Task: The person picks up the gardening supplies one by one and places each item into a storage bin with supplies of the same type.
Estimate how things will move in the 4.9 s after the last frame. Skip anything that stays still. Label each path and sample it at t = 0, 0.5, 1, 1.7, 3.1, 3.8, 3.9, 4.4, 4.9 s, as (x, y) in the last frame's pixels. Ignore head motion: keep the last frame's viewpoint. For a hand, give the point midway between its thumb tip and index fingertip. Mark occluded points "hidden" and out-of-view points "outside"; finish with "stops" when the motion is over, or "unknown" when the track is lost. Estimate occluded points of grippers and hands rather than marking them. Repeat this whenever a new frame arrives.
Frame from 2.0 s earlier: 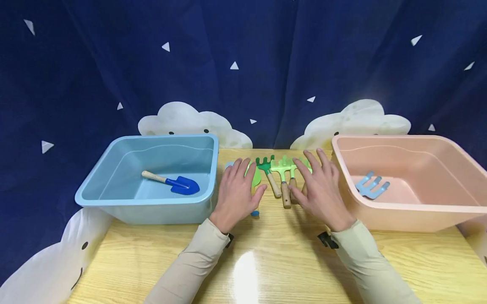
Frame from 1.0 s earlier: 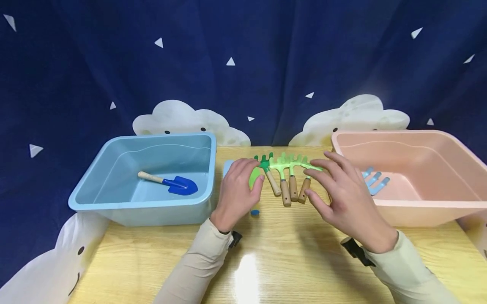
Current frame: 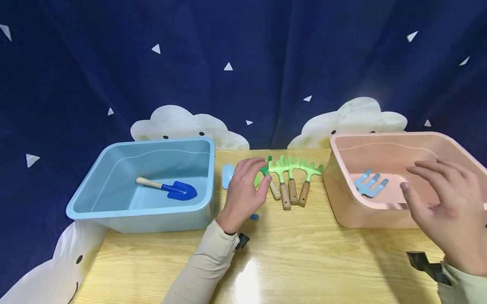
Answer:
left hand: (270, 170) (280, 172) (296, 171) (336, 184) (307, 188) (287, 176) (287, 177) (286, 179) (301, 182)
right hand: (409, 176) (437, 190) (436, 188) (431, 196) (429, 208) stops

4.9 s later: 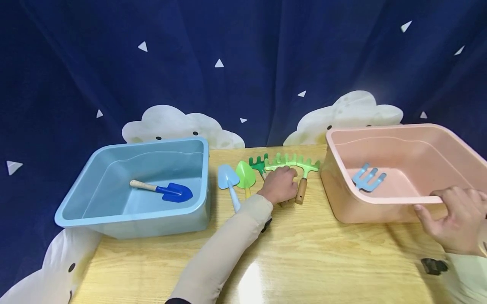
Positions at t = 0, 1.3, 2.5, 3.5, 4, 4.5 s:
light green hand rake with wooden handle: (304, 180) (304, 180) (311, 179) (308, 168) (309, 156) (313, 138)
left hand: (297, 179) (308, 191) (310, 186) (304, 174) (303, 162) (305, 146)

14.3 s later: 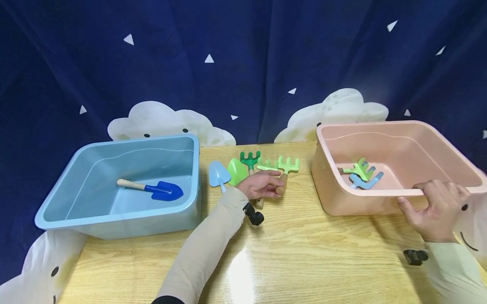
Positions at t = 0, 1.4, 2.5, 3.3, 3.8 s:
light green hand rake with wooden handle: (285, 177) (285, 160) (313, 120) (349, 115) hidden
left hand: (284, 178) (284, 166) (312, 129) (348, 127) unknown

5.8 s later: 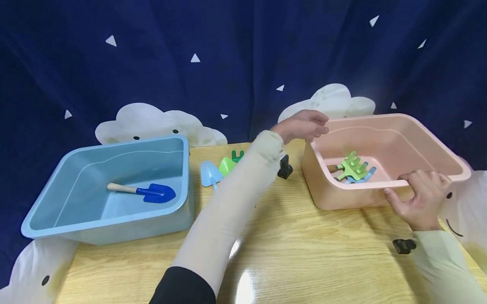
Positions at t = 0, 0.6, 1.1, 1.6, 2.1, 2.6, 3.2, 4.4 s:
left hand: (329, 127) (275, 125) (264, 152) (254, 170) (256, 186) stops

